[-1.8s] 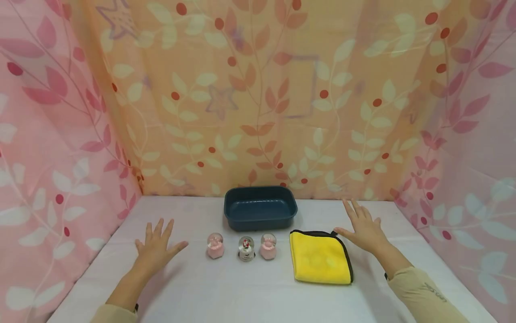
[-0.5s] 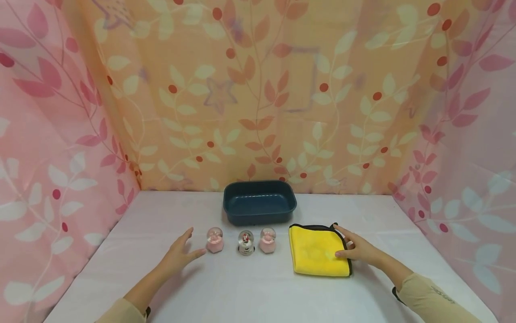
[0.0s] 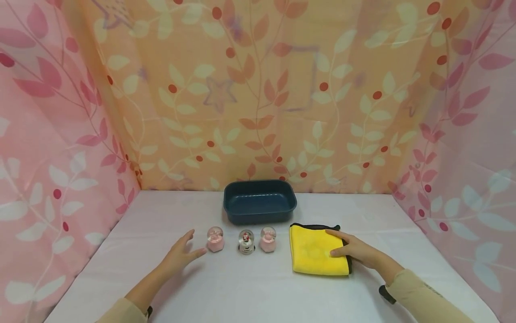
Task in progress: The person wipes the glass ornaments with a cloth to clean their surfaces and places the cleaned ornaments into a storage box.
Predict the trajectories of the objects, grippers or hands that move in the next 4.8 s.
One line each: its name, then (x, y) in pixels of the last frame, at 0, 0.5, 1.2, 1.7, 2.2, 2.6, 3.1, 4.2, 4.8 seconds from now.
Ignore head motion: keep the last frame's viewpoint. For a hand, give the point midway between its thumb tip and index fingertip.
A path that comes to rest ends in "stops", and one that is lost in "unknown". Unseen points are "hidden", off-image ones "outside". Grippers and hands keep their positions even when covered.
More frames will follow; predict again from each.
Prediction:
yellow cloth with dark trim: (320, 250) (319, 249) (321, 237) (322, 228) (323, 224) (324, 220) (324, 213) (308, 209) (290, 211)
glass globe with pink base: (215, 240) (215, 240) (215, 240) (214, 240) (215, 239) (214, 233) (211, 224) (230, 217) (246, 214)
left hand: (198, 242) (202, 243) (208, 242) (214, 240) (215, 240) (213, 233) (211, 224) (235, 218) (252, 219)
right hand: (327, 244) (325, 240) (329, 226) (334, 219) (336, 214) (339, 210) (339, 203) (319, 195) (300, 194)

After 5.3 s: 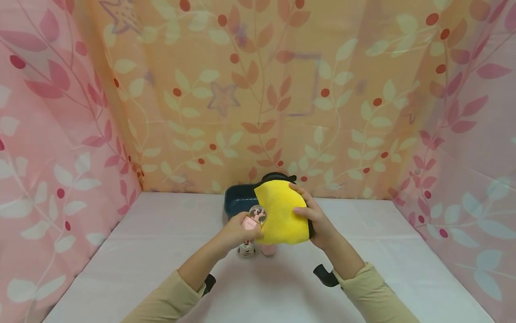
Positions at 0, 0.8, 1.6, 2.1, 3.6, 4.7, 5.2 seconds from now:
yellow cloth with dark trim: (283, 212) (274, 220) (282, 212) (274, 215) (277, 216) stops
left hand: (259, 230) (263, 235) (256, 219) (256, 220) stops
right hand: (290, 199) (272, 211) (291, 202) (271, 210) (279, 213) (279, 212) (283, 209)

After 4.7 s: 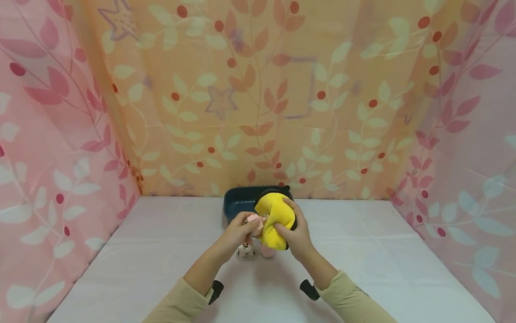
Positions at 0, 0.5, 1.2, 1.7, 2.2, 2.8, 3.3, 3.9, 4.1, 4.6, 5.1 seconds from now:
right hand: (277, 213) (281, 211) (281, 208) (271, 213) (276, 210) (283, 208) (290, 206) (276, 212) (277, 212) (282, 210) (289, 207)

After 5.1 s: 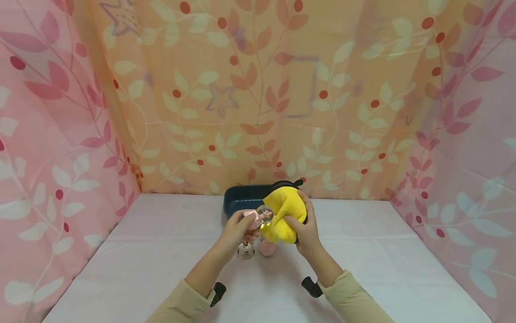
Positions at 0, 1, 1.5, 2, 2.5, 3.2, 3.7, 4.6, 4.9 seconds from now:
yellow cloth with dark trim: (285, 214) (277, 217) (279, 216) (284, 214) (277, 216) (280, 215) (280, 218) (279, 223) (279, 223)
glass globe with pink base: (258, 217) (262, 218) (262, 218) (260, 215) (262, 216) (265, 216) (260, 216) (245, 215) (243, 217)
right hand: (290, 206) (279, 210) (282, 208) (288, 207) (279, 211) (284, 208) (283, 210) stops

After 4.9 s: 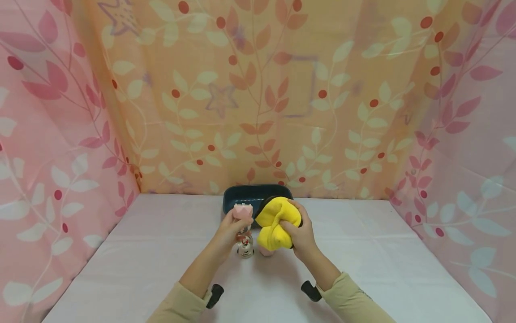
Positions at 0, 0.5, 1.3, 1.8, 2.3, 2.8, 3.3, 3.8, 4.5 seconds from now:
glass globe with pink base: (243, 217) (250, 217) (252, 222) (255, 222) (253, 219) (251, 219) (254, 220) (256, 221) (254, 218)
left hand: (247, 216) (249, 221) (257, 224) (255, 223) (253, 219) (253, 218) (256, 222) (257, 224) (254, 221)
right hand: (283, 212) (287, 207) (268, 210) (276, 205) (278, 208) (267, 214) (272, 209) (279, 207) (278, 208)

